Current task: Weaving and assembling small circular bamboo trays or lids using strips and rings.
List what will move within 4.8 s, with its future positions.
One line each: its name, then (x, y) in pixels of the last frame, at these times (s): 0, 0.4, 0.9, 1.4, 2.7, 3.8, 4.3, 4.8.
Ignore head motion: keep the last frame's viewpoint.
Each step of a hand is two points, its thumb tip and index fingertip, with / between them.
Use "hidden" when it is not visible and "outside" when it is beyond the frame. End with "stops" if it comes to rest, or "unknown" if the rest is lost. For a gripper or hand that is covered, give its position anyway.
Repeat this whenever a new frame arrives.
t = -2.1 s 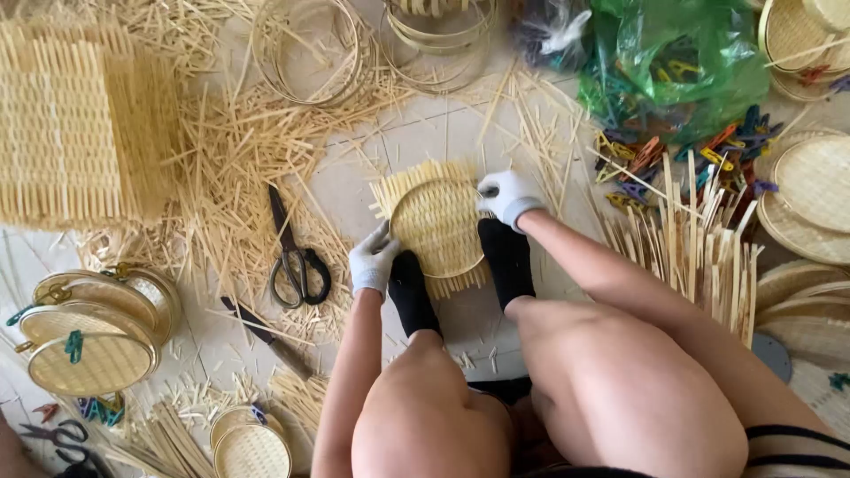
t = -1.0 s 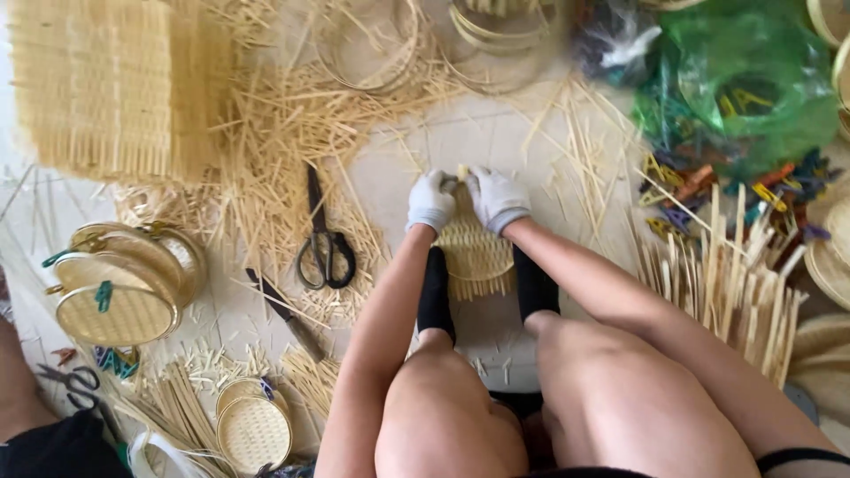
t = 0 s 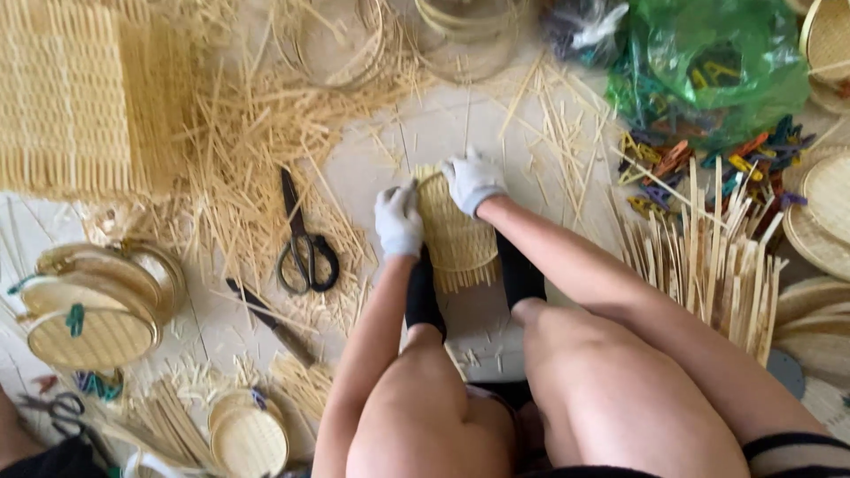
left hand: (412, 194)/(413, 182) (410, 191)/(412, 182) (391, 200)/(390, 198) (473, 276)/(479, 280) (446, 192)/(433, 167) (442, 184)/(443, 180) (434, 212)/(440, 197) (414, 215)/(415, 200)
right hand: (444, 166)/(449, 165) (434, 163)/(439, 168) (431, 167)/(440, 151) (393, 216)/(423, 220) (477, 184)/(475, 176) (452, 174)/(454, 178) (454, 178)/(457, 178) (422, 192)/(427, 192)

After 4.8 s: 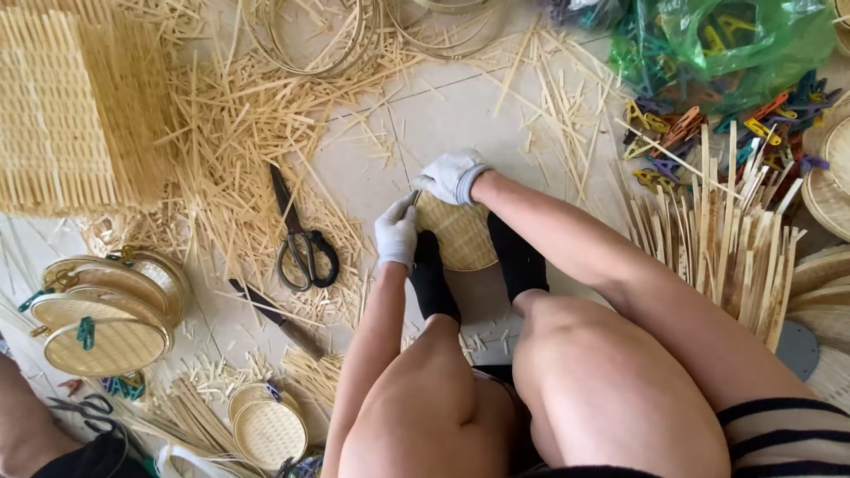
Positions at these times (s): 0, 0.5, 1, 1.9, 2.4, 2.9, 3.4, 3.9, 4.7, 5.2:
round woven bamboo tray with ring rim: (457, 223) (463, 218) (461, 222) (450, 171) (460, 148) (460, 156) (442, 186) (441, 187) (462, 187) (462, 187)
round wooden mold with block handle: hidden hidden hidden (439, 149) (455, 127) (456, 133) (448, 149) (441, 164) (460, 186) (460, 186)
left hand: (412, 206)/(412, 190) (410, 192)/(414, 186) (415, 194)/(417, 192) (418, 188)/(428, 154) (434, 171)/(428, 157) (438, 168)/(436, 157) (387, 192)/(381, 173) (380, 212)/(376, 189) (401, 268)/(397, 259) (413, 263)/(410, 253)
right hand: (417, 182)/(423, 182) (454, 156)/(467, 170) (454, 160)/(462, 172) (454, 174)/(450, 130) (472, 154)/(484, 122) (477, 155)/(486, 120) (494, 139)/(487, 149) (478, 200)/(478, 177) (492, 150)/(492, 145) (462, 161)/(469, 164)

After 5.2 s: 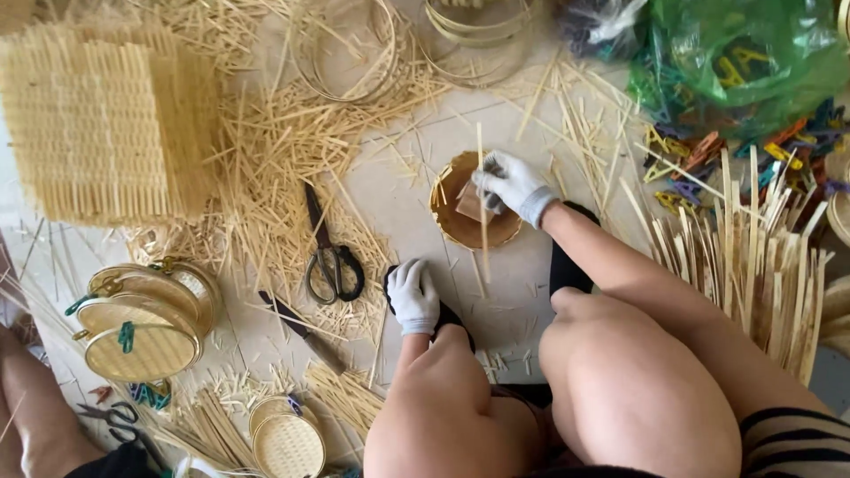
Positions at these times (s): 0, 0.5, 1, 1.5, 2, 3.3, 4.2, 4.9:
round woven bamboo tray with ring rim: (478, 202) (476, 198) (479, 208) (483, 211) (485, 201) (470, 133) (499, 181) (451, 177)
round wooden mold with block handle: (477, 200) (476, 195) (477, 208) (481, 211) (481, 202) (467, 133) (496, 181) (450, 173)
left hand: (425, 270)/(423, 260) (419, 272)/(418, 264) (357, 270)/(342, 273) (364, 207)/(324, 207) (318, 260)/(324, 252) (438, 263)/(439, 254) (436, 257)/(430, 240) (432, 268)/(431, 253)
right hand: (475, 175)/(482, 177) (436, 235)/(430, 186) (465, 229)/(461, 179) (472, 234)/(465, 183) (473, 229)/(463, 179) (448, 160)/(458, 98) (474, 212)/(479, 158) (431, 186)/(454, 136)

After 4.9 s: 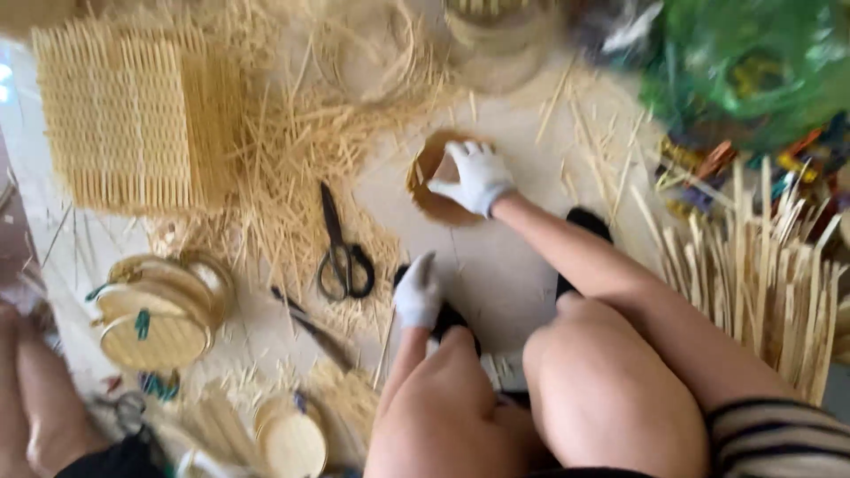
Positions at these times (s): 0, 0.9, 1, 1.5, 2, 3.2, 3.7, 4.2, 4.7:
round woven bamboo tray with ring rim: (453, 178) (473, 221) (471, 230) (475, 223) (472, 217) (462, 207) (477, 206) (474, 222) (476, 219)
round wooden mold with block handle: (452, 174) (462, 202) (462, 213) (461, 209) (451, 216) (445, 207) (457, 200) (461, 204) (465, 200)
large black scissors: (340, 250) (373, 338) (394, 327) (441, 287) (437, 293) (428, 296) (439, 293) stops
left hand: (431, 269)/(431, 254) (404, 328)/(391, 329) (420, 323)/(398, 327) (437, 286)/(429, 272) (425, 302)/(425, 293) (430, 302)/(424, 295) (438, 309)/(433, 295) (435, 296)/(431, 285) (442, 290)/(437, 283)
right hand: (433, 186)/(457, 137) (484, 217)/(471, 190) (488, 219)/(472, 198) (492, 230)/(472, 206) (486, 225)/(470, 174) (467, 234)/(466, 147) (478, 238)/(477, 163) (483, 235)/(477, 190) (489, 230)/(479, 175)

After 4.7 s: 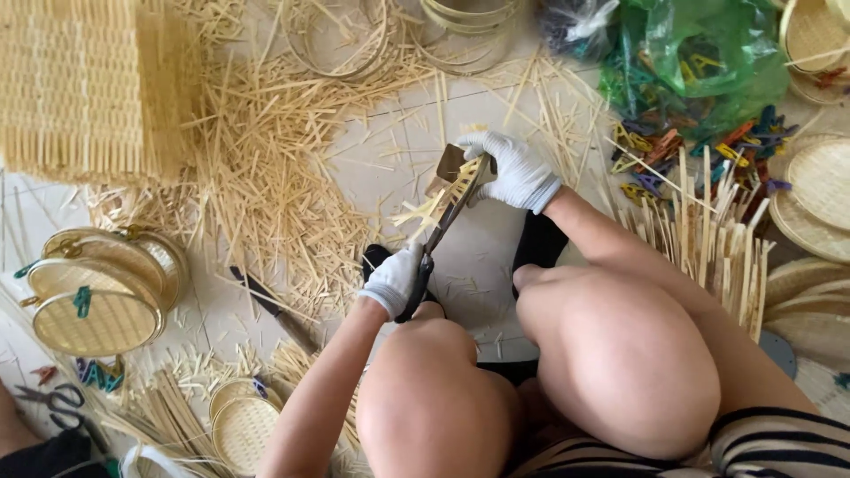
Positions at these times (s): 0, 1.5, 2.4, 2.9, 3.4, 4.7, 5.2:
round woven bamboo tray with ring rim: (460, 190) (468, 179) (460, 183) (458, 189) (457, 184) (480, 171) (454, 165)
round wooden mold with block handle: (449, 171) (451, 170) (445, 165) (446, 169) (451, 160) (470, 165) (454, 164)
large black scissors: (428, 254) (421, 262) (432, 238) (431, 245) (426, 252) (403, 296) (340, 271)
left hand: (424, 265)/(419, 258) (414, 279)/(413, 270) (420, 254)/(420, 230) (419, 268)/(416, 249) (416, 271)/(413, 258) (390, 308)/(380, 307) (348, 289)/(328, 300)
right hand: (472, 201)/(463, 146) (478, 195)/(462, 147) (471, 188)/(467, 144) (466, 201)/(467, 163) (472, 191)/(469, 154) (502, 195)/(498, 156) (490, 194)/(491, 171)

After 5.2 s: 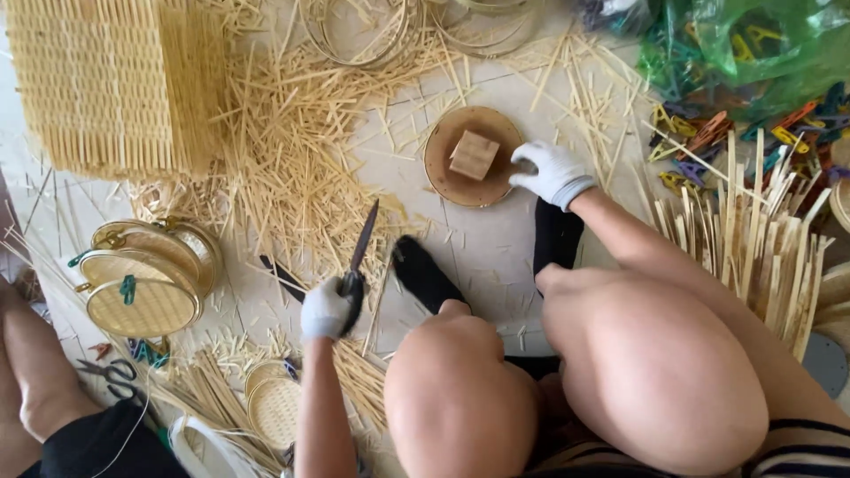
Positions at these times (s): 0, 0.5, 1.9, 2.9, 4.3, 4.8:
round woven bamboo tray with ring rim: (474, 158) (474, 172) (478, 192) (472, 209) stops
round wooden mold with block handle: (474, 157) (472, 169) (479, 192) (473, 211) (476, 208) (471, 203)
left hand: (365, 284)/(346, 294) (356, 203)/(350, 199) (373, 270)/(359, 254) (435, 180)/(443, 182) (476, 198)/(456, 166) (486, 217)/(496, 184)
right hand: (511, 189)/(513, 164) (467, 188)/(477, 140) (487, 143)/(489, 145) (471, 165)/(476, 171) (474, 165)/(472, 168) (476, 164)/(477, 164)

